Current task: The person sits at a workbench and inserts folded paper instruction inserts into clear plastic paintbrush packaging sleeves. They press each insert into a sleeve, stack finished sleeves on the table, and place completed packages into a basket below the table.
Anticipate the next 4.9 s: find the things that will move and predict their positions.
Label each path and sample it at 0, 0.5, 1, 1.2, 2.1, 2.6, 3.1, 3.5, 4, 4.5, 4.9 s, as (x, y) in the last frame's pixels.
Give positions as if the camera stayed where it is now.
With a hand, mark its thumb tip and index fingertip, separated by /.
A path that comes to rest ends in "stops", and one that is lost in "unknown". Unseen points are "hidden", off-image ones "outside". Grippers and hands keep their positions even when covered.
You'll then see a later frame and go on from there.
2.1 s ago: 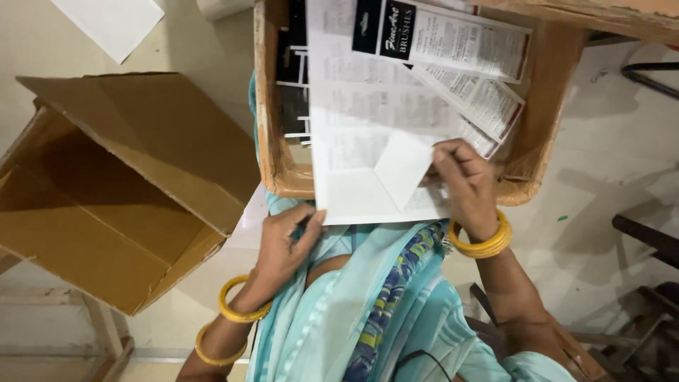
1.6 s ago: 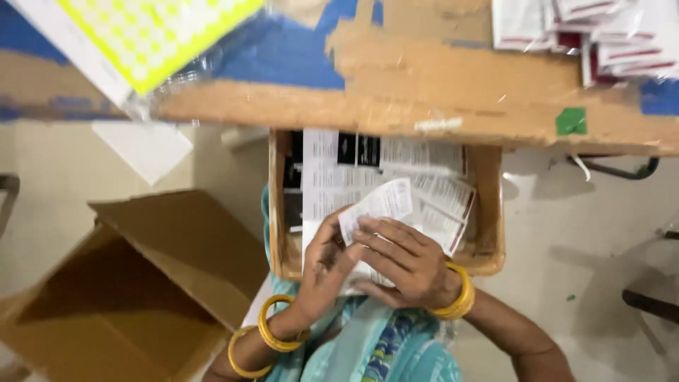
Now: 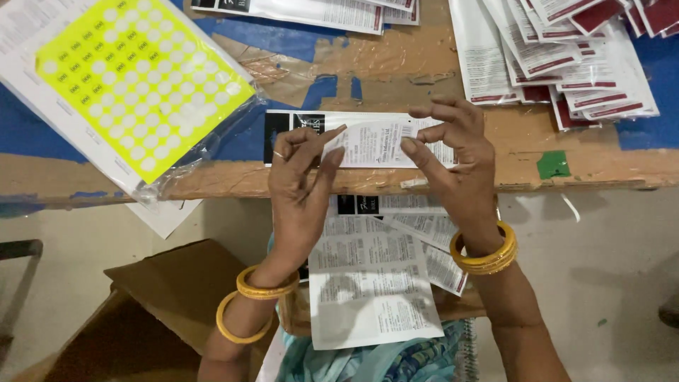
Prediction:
white printed label: (371, 143) (370, 136) (365, 136) (364, 135) (361, 137) (360, 139) (359, 142) (358, 145) (351, 154) hidden hidden
black and white brush sleeve: (361, 139) (358, 137) (357, 138) (357, 136) (358, 139) (364, 141) (369, 142) (366, 145) (354, 155) (408, 248) (428, 234)
left hand: (341, 160)/(335, 126) (337, 138)/(294, 92) (333, 136)/(288, 95) (332, 136)/(287, 95) (328, 137)/(289, 97) (334, 139)/(293, 96) (326, 163)/(312, 108) (333, 171)/(342, 143) (323, 160)/(322, 129) (291, 345)/(290, 348) outside
right hand: (402, 146)/(416, 146) (399, 138)/(406, 136) (393, 138)/(401, 137) (392, 138)/(400, 138) (389, 139)/(399, 137) (386, 145)/(406, 126) (300, 203)/(333, 119) (349, 190)/(394, 122) (338, 213)/(364, 133) (420, 281)/(423, 251) (406, 336)/(396, 302)

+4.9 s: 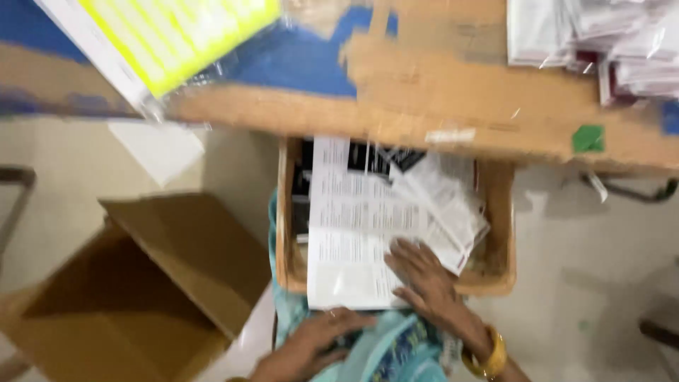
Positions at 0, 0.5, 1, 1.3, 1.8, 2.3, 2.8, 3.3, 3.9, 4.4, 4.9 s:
sheet of printed labels: (361, 225) (361, 225) (367, 217) (375, 220) (356, 225) (357, 215) (357, 221) (355, 226) (367, 226) stops
white printed label: (339, 248) (339, 248) (339, 248) (339, 248) (339, 248) (313, 242) (320, 244) (419, 193) (325, 204) (304, 197) (363, 209)
black and white brush sleeve: hidden hidden hidden hidden hidden hidden hidden hidden hidden outside (376, 65)
black and white brush sleeve: hidden hidden hidden hidden hidden hidden hidden hidden hidden outside (412, 26)
left hand: (344, 355)/(370, 323) (292, 312)/(291, 307) (311, 266)/(301, 229) (332, 261)/(312, 208) (331, 284)/(338, 275) (326, 264)/(327, 242) (319, 270)/(318, 248) (303, 262)/(287, 231) (312, 226)/(317, 214) (294, 222)/(297, 208) (329, 227)/(331, 215)
right hand: (395, 286)/(390, 252) (430, 254)/(437, 236) (432, 252)/(440, 235) (436, 255)/(442, 238) (379, 268)/(379, 245) (331, 256)/(329, 242) (333, 242)/(334, 235) (438, 204)/(433, 199) (355, 35)/outside (383, 1)/outside (393, 116)/(395, 51)

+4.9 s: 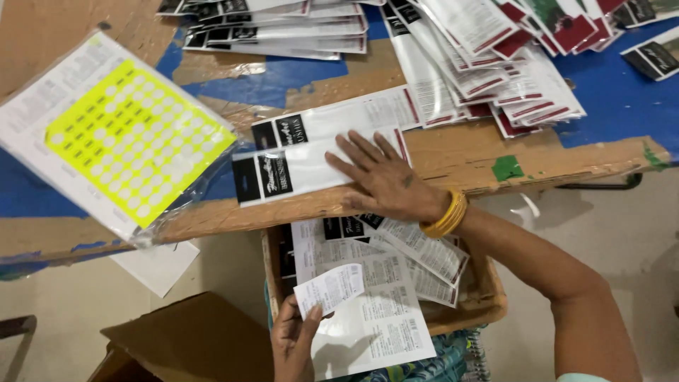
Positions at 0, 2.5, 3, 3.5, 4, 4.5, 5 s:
white printed label: (329, 291) (388, 219) (319, 137) (307, 146) (307, 151) (312, 141) (329, 141)
black and white brush sleeve: (318, 166) (360, 178) (353, 182) (361, 175) (351, 181) (326, 186) (335, 183)
left hand: (317, 306)/(317, 294) (344, 228)/(329, 198) (298, 150)/(291, 135) (291, 156)/(285, 139) (295, 162)/(285, 142) (303, 152)/(297, 143) (309, 153)/(301, 142)
right hand: (344, 199)/(330, 151) (400, 183)/(414, 146) (440, 160)/(440, 168) (426, 173)/(426, 176) (423, 179)/(424, 181) (421, 169)/(419, 173) (417, 164)/(416, 165)

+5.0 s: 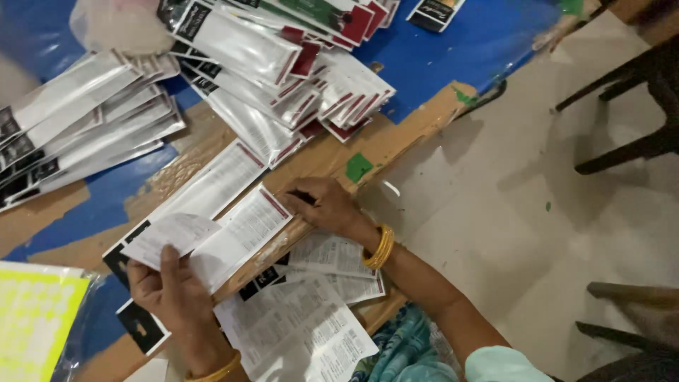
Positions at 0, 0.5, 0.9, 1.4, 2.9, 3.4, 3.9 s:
white printed label: (170, 239) (174, 238) (156, 292) (121, 340) (132, 304) (122, 316) (119, 321)
black and white brush sleeve: (210, 265) (213, 261) (132, 327) (170, 315) (126, 313) (119, 321) (117, 326)
left hand: (167, 250)/(152, 244) (174, 248)/(159, 242) (187, 285)/(174, 275) (153, 315)/(143, 311) (155, 297)/(97, 299) stops
right hand: (284, 198)/(285, 198) (288, 192)/(287, 187) (248, 223)/(230, 198) (217, 264)/(190, 229) (210, 248)/(217, 240) (210, 253)/(217, 245) (209, 255)/(217, 247)

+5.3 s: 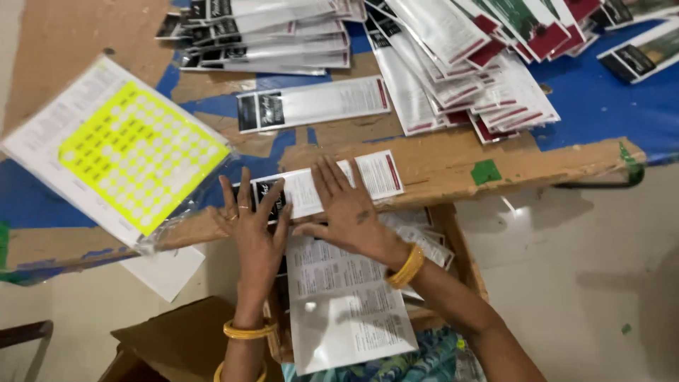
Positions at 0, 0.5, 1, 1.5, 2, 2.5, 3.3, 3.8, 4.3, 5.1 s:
sheet of printed labels: (345, 297) (345, 297) (345, 297) (333, 317) (338, 305) (339, 304) (335, 311) (344, 324) stops
white printed label: (311, 191) (308, 218) (308, 218) (285, 270) hidden hidden hidden hidden hidden hidden
black and white brush sleeve: (316, 189) (309, 219) (309, 219) (313, 265) (371, 253) stops
black and white brush sleeve: (313, 104) (313, 104) (313, 104) (313, 104) (313, 104) (313, 104) (313, 104) (313, 104) (333, 202) (302, 207)
white printed label: (316, 279) (316, 279) (316, 279) (316, 279) (316, 279) (304, 302) (341, 268) (303, 305) (307, 271) (313, 209)
left hand: (289, 209)/(282, 186) (278, 159)/(278, 154) (276, 223)/(281, 221) (286, 348)/(268, 323) (301, 325)/(288, 313) (308, 331)/(307, 320) (284, 330)/(273, 319) (291, 326)/(288, 309) unknown
right hand: (298, 226)/(322, 163) (362, 117)/(359, 115) (354, 148)/(354, 136) (353, 260)/(328, 241) (343, 313)/(335, 292) (309, 325)/(303, 311) (361, 264)/(358, 265) (313, 264)/(309, 236) (341, 227)/(340, 184) (338, 199)/(351, 198)

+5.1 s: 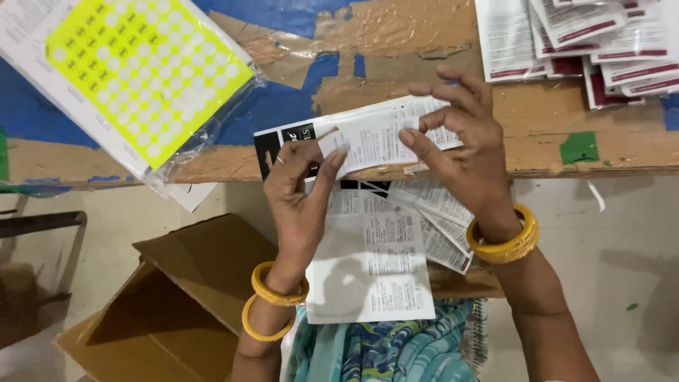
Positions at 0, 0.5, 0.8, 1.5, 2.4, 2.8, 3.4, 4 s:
black and white brush sleeve: (352, 138) (344, 143) (342, 143) (351, 142) (371, 201) (454, 218) stops
white printed label: (366, 142) (349, 136) (341, 137) (331, 142) (359, 209) hidden hidden hidden
left hand: (336, 157)/(326, 137) (322, 147)/(281, 113) (321, 148)/(278, 113) (321, 149)/(280, 115) (282, 243)/(273, 225) (325, 255)/(298, 231) (322, 241)/(327, 233) (317, 248)/(308, 228)
right hand: (402, 135)/(419, 136) (378, 130)/(389, 130) (377, 132)/(387, 131) (373, 138)/(389, 125) (413, 206)/(404, 167) (412, 255)/(419, 224) (328, 237)/(322, 223) (356, 212)/(351, 209)

